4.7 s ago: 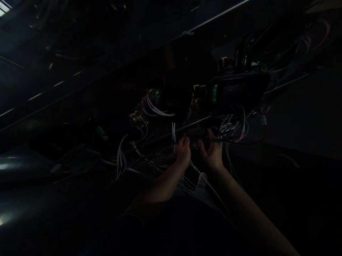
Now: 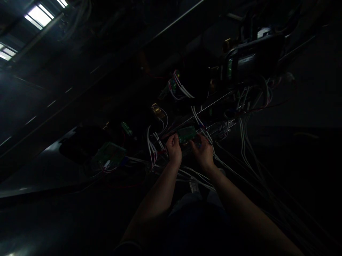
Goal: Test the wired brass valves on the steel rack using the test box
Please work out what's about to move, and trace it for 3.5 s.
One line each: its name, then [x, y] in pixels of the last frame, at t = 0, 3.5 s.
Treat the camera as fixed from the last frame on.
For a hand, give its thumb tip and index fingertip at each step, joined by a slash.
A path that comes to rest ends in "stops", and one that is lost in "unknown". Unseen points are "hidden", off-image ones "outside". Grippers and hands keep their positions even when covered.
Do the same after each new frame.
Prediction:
right hand: [190, 140]/[194, 133] [176, 148]/[175, 153]

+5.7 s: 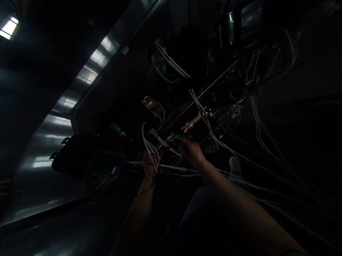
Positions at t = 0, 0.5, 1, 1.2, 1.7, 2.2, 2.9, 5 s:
right hand: [182, 138]/[180, 141] [183, 140]/[182, 142] [179, 140]/[180, 132] [179, 143]/[182, 134] [181, 140]/[184, 133] [181, 141]/[184, 133] [180, 142]/[184, 133] [180, 115]/[181, 113]

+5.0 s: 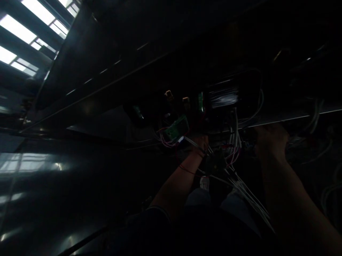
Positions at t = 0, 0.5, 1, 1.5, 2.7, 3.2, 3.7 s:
right hand: [254, 120]/[253, 118] [190, 185]/[189, 181] [164, 142]/[168, 139] [162, 155]/[165, 143] [164, 154]/[167, 143] stops

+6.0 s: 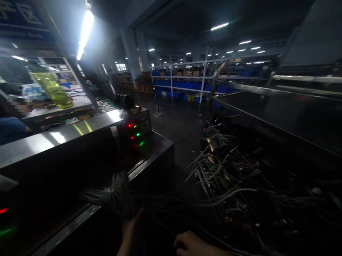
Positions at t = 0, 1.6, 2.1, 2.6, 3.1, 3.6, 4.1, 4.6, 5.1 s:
bundle of grey cables: [122, 198] [116, 201] [108, 203] [104, 200] [93, 195] [97, 192] [97, 192] [95, 192] [85, 181]
white-handled clamp lever: hidden [7, 174] [7, 174] [7, 174] [7, 174] [10, 174] outside outside outside
left hand: [142, 205]/[141, 197] [126, 222]/[121, 220] [111, 228]/[112, 225] [109, 222]/[106, 223] [88, 211]/[83, 206] [41, 183]/[29, 181] outside [64, 199]/[35, 201] [73, 193]/[78, 187]
right hand: [182, 251]/[174, 245] [158, 200]/[155, 193] [119, 214]/[119, 201] unknown

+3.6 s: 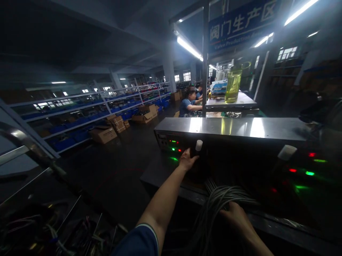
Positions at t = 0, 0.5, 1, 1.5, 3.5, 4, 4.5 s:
bundle of grey cables: [220, 198] [220, 198] [219, 197] [224, 184] [219, 186] [234, 194] [231, 169]
white-handled clamp lever: [199, 146] [180, 136] [182, 144] stops
white-handled clamp lever: [287, 152] [287, 152] [287, 152] [287, 152] [287, 152] [286, 154] [300, 146]
left hand: [198, 156]/[194, 150] [184, 147]/[184, 147] [205, 183]/[194, 166] [212, 185]/[215, 182] [223, 199]/[221, 193] [243, 207]/[240, 200] [246, 180]/[239, 178]
right hand: [218, 207]/[218, 206] [219, 208]/[217, 204] [218, 207]/[218, 203] [224, 196]/[224, 195] unknown

